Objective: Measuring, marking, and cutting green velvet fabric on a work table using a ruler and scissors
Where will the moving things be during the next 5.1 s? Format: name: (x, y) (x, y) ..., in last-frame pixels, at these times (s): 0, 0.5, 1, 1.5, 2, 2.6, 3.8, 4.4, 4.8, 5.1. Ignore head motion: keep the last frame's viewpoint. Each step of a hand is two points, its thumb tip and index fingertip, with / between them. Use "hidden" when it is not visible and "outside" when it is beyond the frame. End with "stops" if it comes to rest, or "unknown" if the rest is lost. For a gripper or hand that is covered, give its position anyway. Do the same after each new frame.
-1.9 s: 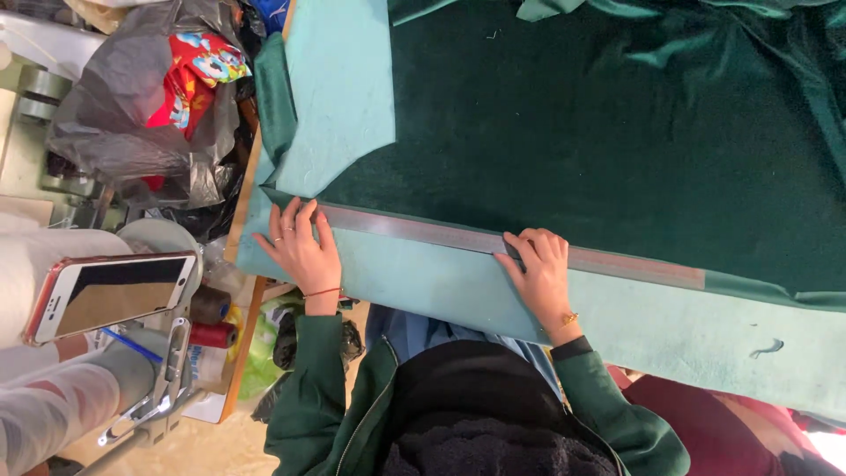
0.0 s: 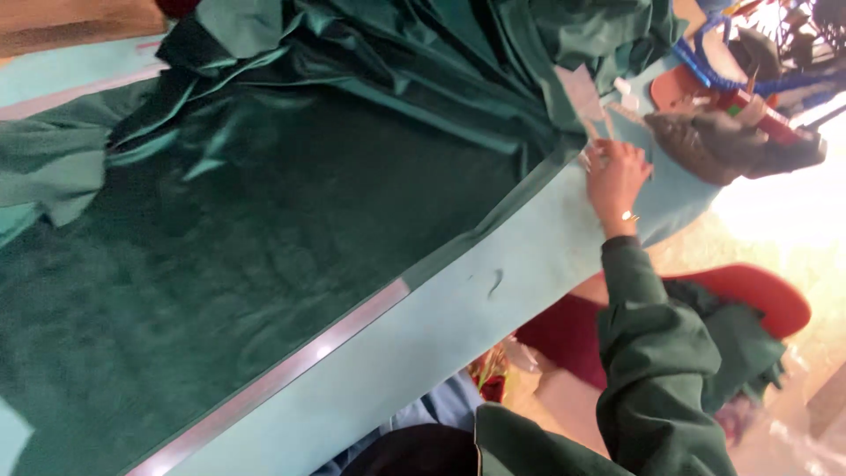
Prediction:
steel ruler: (271, 383) (271, 383) (224, 430) (200, 443) stops
white tailor's chalk: (627, 95) (606, 73) (583, 46) outside outside outside (190, 454) (248, 416) (236, 422) (281, 411)
right hand: (590, 150)/(598, 147) (599, 106)/(603, 96) (585, 42)/(593, 49) outside outside outside (223, 420)/(216, 413) (271, 389)/(263, 386) (261, 395)/(252, 395) (342, 347)/(333, 341)

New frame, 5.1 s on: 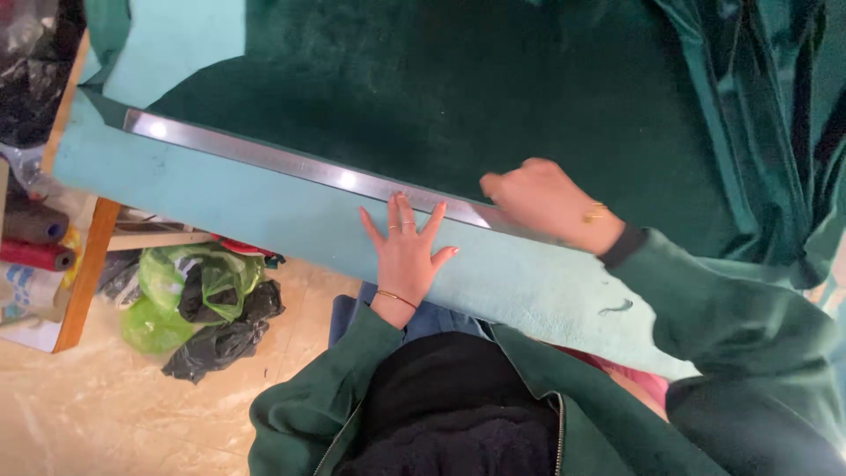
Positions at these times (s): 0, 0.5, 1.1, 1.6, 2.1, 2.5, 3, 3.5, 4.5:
steel ruler: (324, 173) (356, 182) (351, 174) (361, 184) (343, 179) (333, 174) (333, 174) (333, 174) (342, 179)
white tailor's chalk: (434, 202) (512, 252) (520, 256) (522, 257) (522, 255) (509, 206) (506, 204) (578, 224) (435, 235)
left hand: (456, 247)/(443, 203) (455, 238)/(436, 202) (294, 153)/(229, 143) (299, 163)/(247, 158) (509, 279)/(501, 229) (527, 284)/(516, 230) (527, 278)/(518, 230) (517, 268)/(519, 224) (398, 212)/(389, 182)
right hand: (491, 212)/(491, 200) (513, 252)/(518, 245) (528, 255)/(525, 243) (531, 257)/(527, 245) (518, 253)/(519, 253) (504, 208)/(507, 207) (504, 210)/(512, 214) (568, 226)/(572, 223) (438, 235)/(445, 232)

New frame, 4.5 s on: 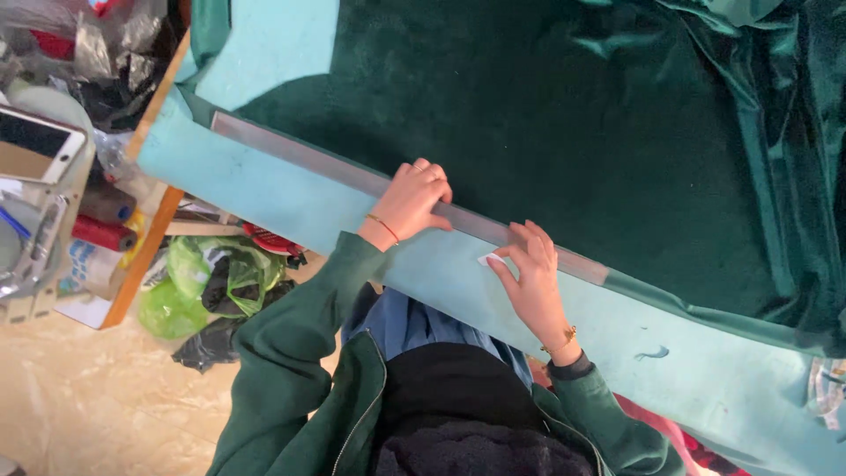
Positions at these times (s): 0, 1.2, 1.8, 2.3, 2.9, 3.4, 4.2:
steel ruler: (403, 196) (476, 102) stops
white tailor's chalk: (490, 259) (528, 120) stops
dark green velvet fabric: (555, 132) (555, 132) (555, 132) (589, 133) (529, 141) (608, 116) (564, 156)
left hand: (447, 232)/(443, 203) (353, 196)/(334, 148) (554, 322)/(577, 271) (567, 317)/(579, 264) (550, 322)/(557, 264) (568, 313)/(559, 259) (572, 309)/(569, 255)
right hand: (490, 259)/(496, 257) (513, 159)/(531, 134) (743, 346)/(793, 343) outside (834, 31)/outside (775, 161)/(763, 131) (630, 119)/(618, 100)

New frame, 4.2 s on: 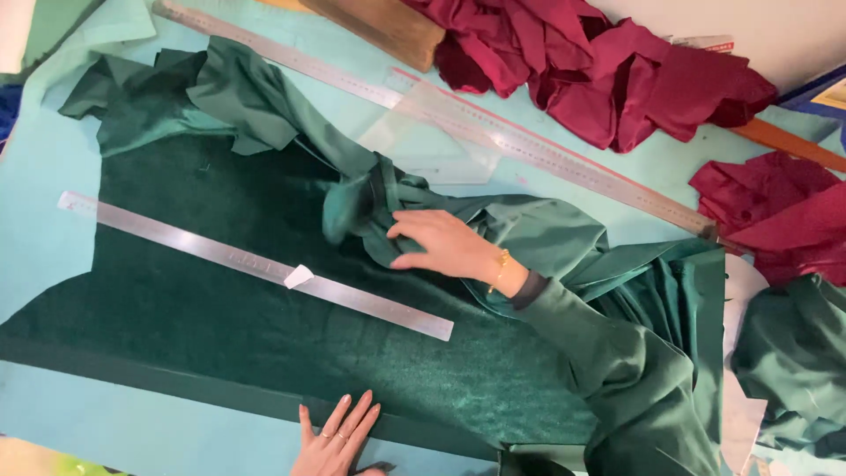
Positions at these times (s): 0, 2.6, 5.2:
dark green velvet fabric: (370, 291) (364, 328) (347, 336)
left hand: (390, 468)/(378, 405) outside/(448, 471) (401, 442)/(431, 415)
right hand: (391, 265)/(392, 239) outside outside

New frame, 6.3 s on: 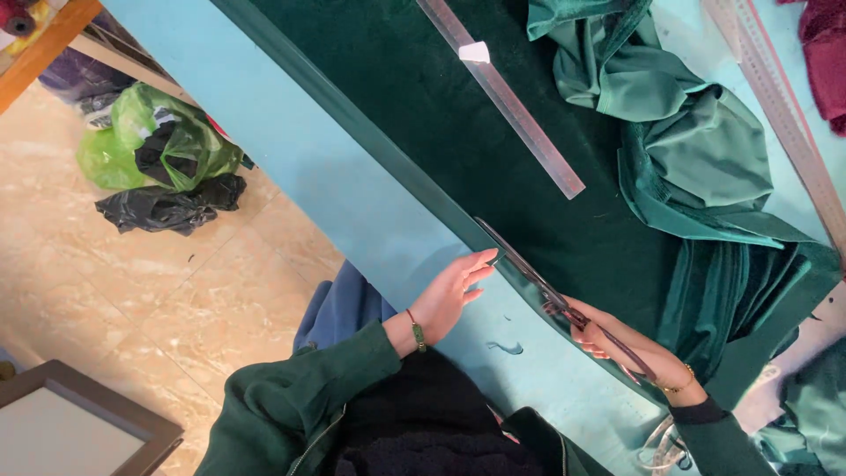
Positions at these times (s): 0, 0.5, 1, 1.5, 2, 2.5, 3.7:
large tailor's scissors: (555, 297) (548, 290) (539, 285) (518, 259) (516, 252) (502, 235) (454, 190)
dark green velvet fabric: (562, 152) (558, 145) (552, 138) (550, 137) (549, 133) (543, 127) (508, 99)
left hand: (478, 256)/(499, 250) (472, 254)/(498, 251) (469, 250)/(498, 254) (468, 248)/(498, 252) (467, 245)/(499, 251) (468, 246)/(499, 252) (323, 111)/(319, 64)
right hand: (577, 322)/(546, 288) (561, 314)/(537, 285) (545, 301)/(525, 277) (531, 274)/(507, 257) (526, 268)/(506, 264) (506, 248)/(494, 255) (459, 200)/(453, 217)

